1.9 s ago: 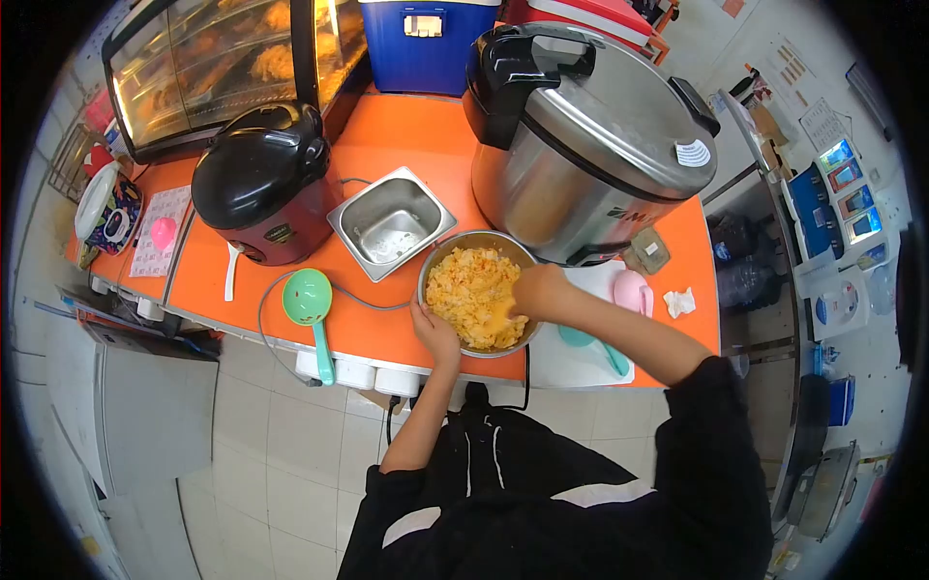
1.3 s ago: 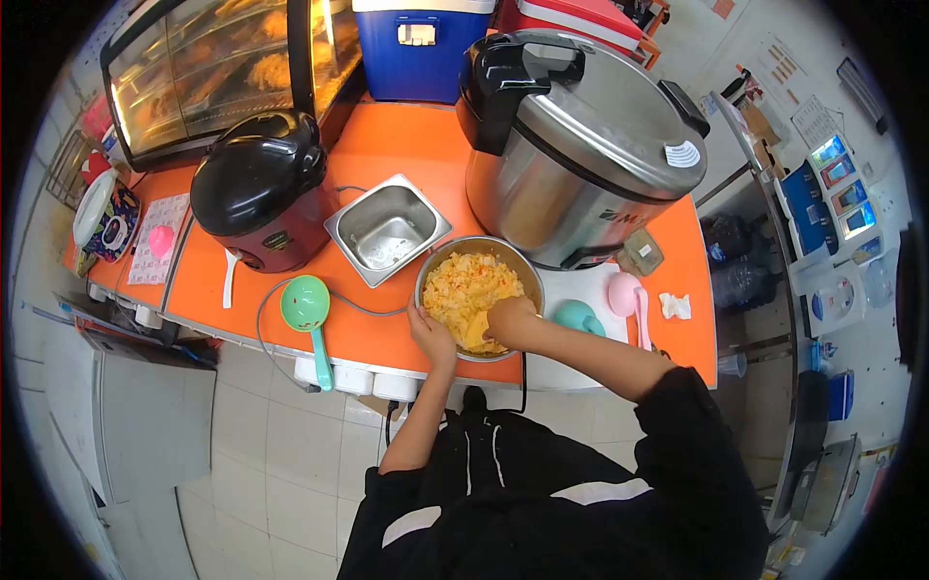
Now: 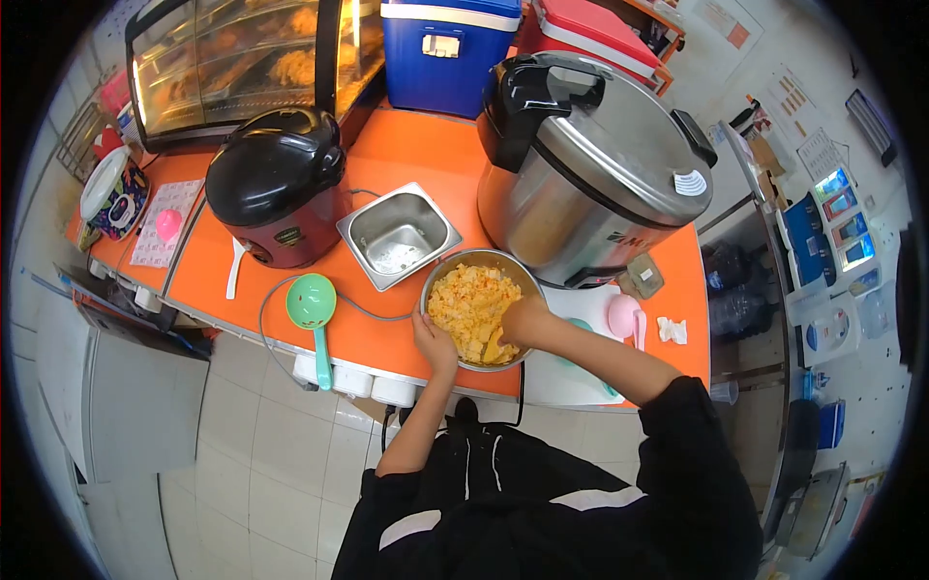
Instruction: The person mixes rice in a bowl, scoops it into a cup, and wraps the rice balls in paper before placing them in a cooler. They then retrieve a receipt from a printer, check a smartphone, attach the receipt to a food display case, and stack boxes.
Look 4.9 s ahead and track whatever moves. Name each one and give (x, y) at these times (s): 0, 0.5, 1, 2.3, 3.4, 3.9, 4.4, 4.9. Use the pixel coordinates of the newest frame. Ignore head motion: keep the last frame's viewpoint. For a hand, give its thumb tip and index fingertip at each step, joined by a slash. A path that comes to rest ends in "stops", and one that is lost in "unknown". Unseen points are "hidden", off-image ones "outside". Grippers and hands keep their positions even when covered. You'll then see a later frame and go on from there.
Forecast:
white rice paddle: (498, 342) (499, 333) (502, 333) (524, 313) (491, 290) (502, 321) (493, 325) (490, 314)
right hand: (498, 348)/(517, 331) (499, 339)/(521, 321) (503, 344)/(525, 329) (540, 326)/(547, 321) (503, 298)/(518, 313) (501, 329)/(524, 331) (497, 328)/(519, 331) (497, 321)/(505, 325)

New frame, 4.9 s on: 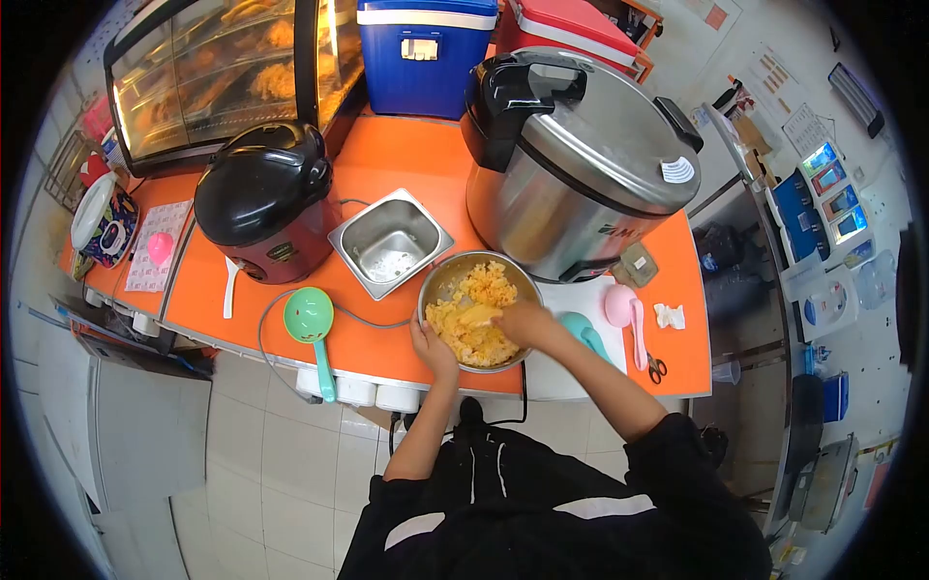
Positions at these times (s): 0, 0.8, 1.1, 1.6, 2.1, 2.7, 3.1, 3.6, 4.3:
white rice paddle: (488, 315) (530, 318) (514, 349) (501, 294) (507, 295) (466, 313) (493, 345) (469, 307) (487, 293)
right hand: (495, 321)/(503, 325) (542, 326)/(550, 313) (514, 360)/(522, 351) (505, 292)/(516, 308) (520, 302)/(528, 300) (462, 328)/(480, 331) (488, 343)/(508, 337) (479, 306)/(475, 321) (486, 297)/(507, 301)

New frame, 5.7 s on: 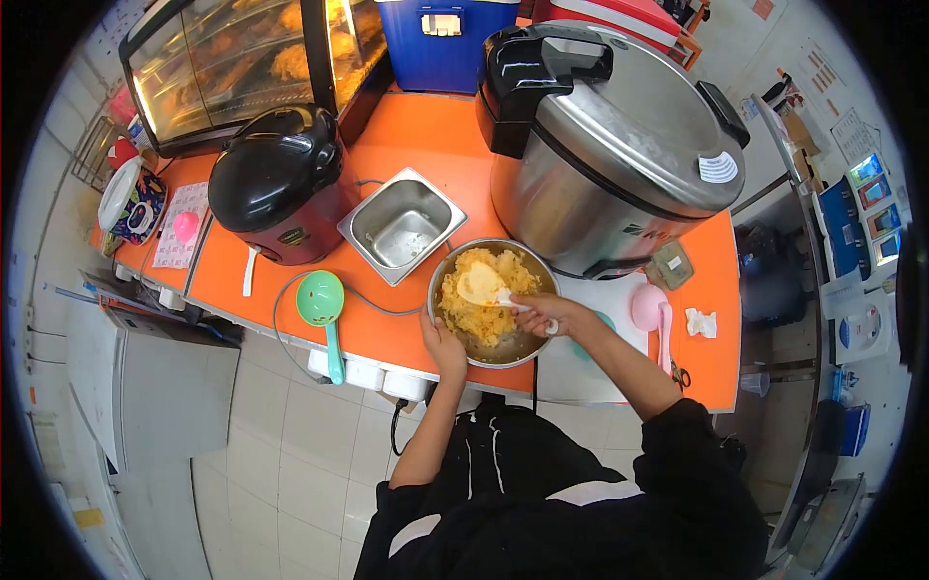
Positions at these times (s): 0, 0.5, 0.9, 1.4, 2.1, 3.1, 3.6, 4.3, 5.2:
steel mixing bowl of orange rice: (492, 302) (493, 303) (494, 304) (493, 306) (470, 328) (459, 327) stops
white rice paddle: (499, 296) (506, 324) (484, 305) (515, 295) (501, 305) stops
green rice mold scoop with teal handle: (324, 312) (324, 312) (324, 312) (324, 312) (324, 312) (324, 312) (312, 320) (467, 330) (458, 349)
left hand: (436, 317)/(429, 300) (435, 318)/(428, 302) (433, 318)/(428, 302) (432, 313)/(428, 299) (402, 317)/(405, 301) (366, 333)/(356, 318) (340, 365)/(329, 357) (398, 348)/(390, 335) (397, 326)/(399, 315)
right hand: (510, 295)/(514, 314) (504, 332)/(522, 338) (485, 319)/(500, 324) (514, 299)/(532, 308) (633, 319)/(636, 307) (661, 351)/(672, 330) (548, 391)/(543, 377) (487, 337)/(501, 324) (478, 341)/(486, 349)

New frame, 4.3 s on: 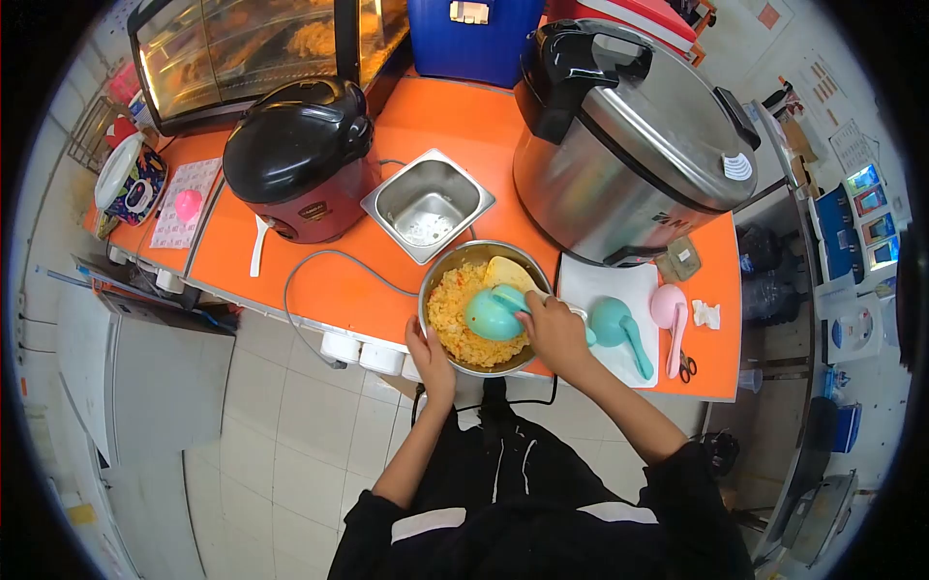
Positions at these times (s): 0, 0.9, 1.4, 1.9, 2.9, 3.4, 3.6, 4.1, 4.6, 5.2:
white rice paddle: (517, 280) (517, 280) (517, 280) (517, 280) (521, 302) (507, 315) (498, 321) (533, 288) (538, 304) (498, 319)
green rice mold scoop with teal handle: (498, 310) (487, 330) (525, 295) (478, 323) (479, 321) (475, 325) (471, 336) (480, 319) (478, 321) (470, 330)
left hand: (426, 329)/(415, 316) (426, 306)/(427, 295) (415, 317)/(415, 306) (491, 347)/(493, 359) (467, 341)/(478, 355) (479, 348)/(480, 349) (481, 347)/(482, 342) (475, 354)/(476, 350) stops
right hand: (520, 317)/(533, 304) (511, 321)/(516, 330) (543, 307)/(550, 330) (500, 346)/(486, 363) (552, 309)/(541, 337) (535, 330)/(531, 336) (529, 332)/(539, 336) (562, 304)/(553, 317) (559, 323)/(543, 345) (528, 331)/(529, 336)

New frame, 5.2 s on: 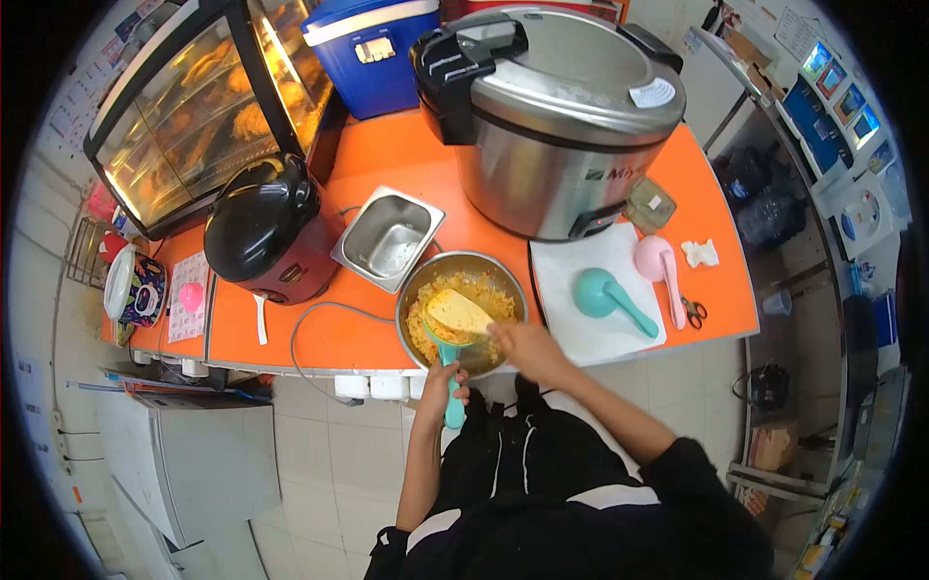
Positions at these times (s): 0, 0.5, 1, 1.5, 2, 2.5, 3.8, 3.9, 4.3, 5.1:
white rice paddle: (478, 322) (485, 283) (487, 297) (462, 323) (481, 313) (509, 285) (487, 323) (488, 327) (491, 293) (498, 307)
green rice mold scoop with teal handle: (450, 339) (411, 372) (397, 367) (401, 366) (403, 373) (448, 328) (460, 336) (462, 341) (463, 328) (458, 329)
left hand: (457, 360)/(455, 359) (432, 390)/(427, 384) (413, 382)/(412, 373) (419, 383)/(419, 374) (414, 387)/(417, 385) (461, 355)/(457, 350) (475, 355)/(471, 351) (480, 367)/(474, 356) (475, 363)/(471, 353) (467, 358)/(461, 354)
right hand: (496, 326)/(504, 331) (502, 285)/(510, 282) (500, 294)/(504, 282) (478, 330)/(479, 321) (498, 312)/(495, 305) (522, 297)/(525, 283) (501, 341)/(514, 341) (504, 346)/(519, 351) (509, 297)/(517, 317) (502, 312)/(522, 327)

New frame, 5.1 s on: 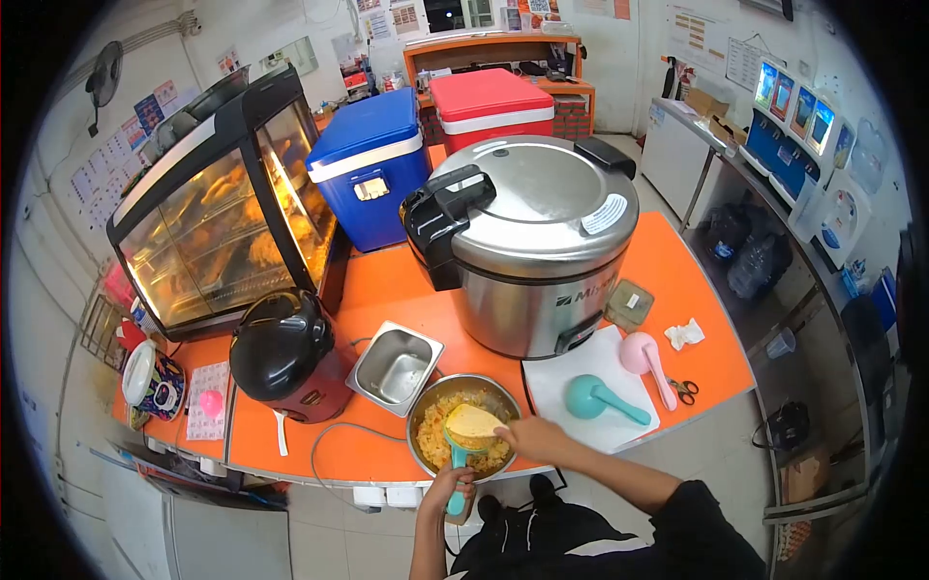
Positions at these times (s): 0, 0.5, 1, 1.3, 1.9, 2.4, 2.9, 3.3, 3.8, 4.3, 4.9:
white rice paddle: (488, 426) (494, 420) (482, 440) (498, 396) (498, 393) (500, 415) (491, 428) (489, 426) (491, 413) (488, 433) (486, 439)
left hand: (471, 468)/(466, 465) (470, 465)/(466, 457) (471, 466)/(465, 461) (463, 470)/(459, 462) (473, 476)/(470, 469) (473, 471)/(471, 459) (465, 465)/(460, 459) (464, 466)/(461, 464) (464, 481)/(463, 470) (473, 478)/(471, 470) (463, 485)/(463, 478)
right hand: (497, 428)/(517, 437) (508, 427)/(512, 443) (492, 451)/(508, 454) (513, 389)/(520, 406) (508, 399)/(527, 417) (510, 419)/(522, 434) (508, 429)/(513, 443) (495, 448)/(498, 457) (503, 415)/(525, 435) (500, 439)/(507, 451) (499, 443)/(512, 448)

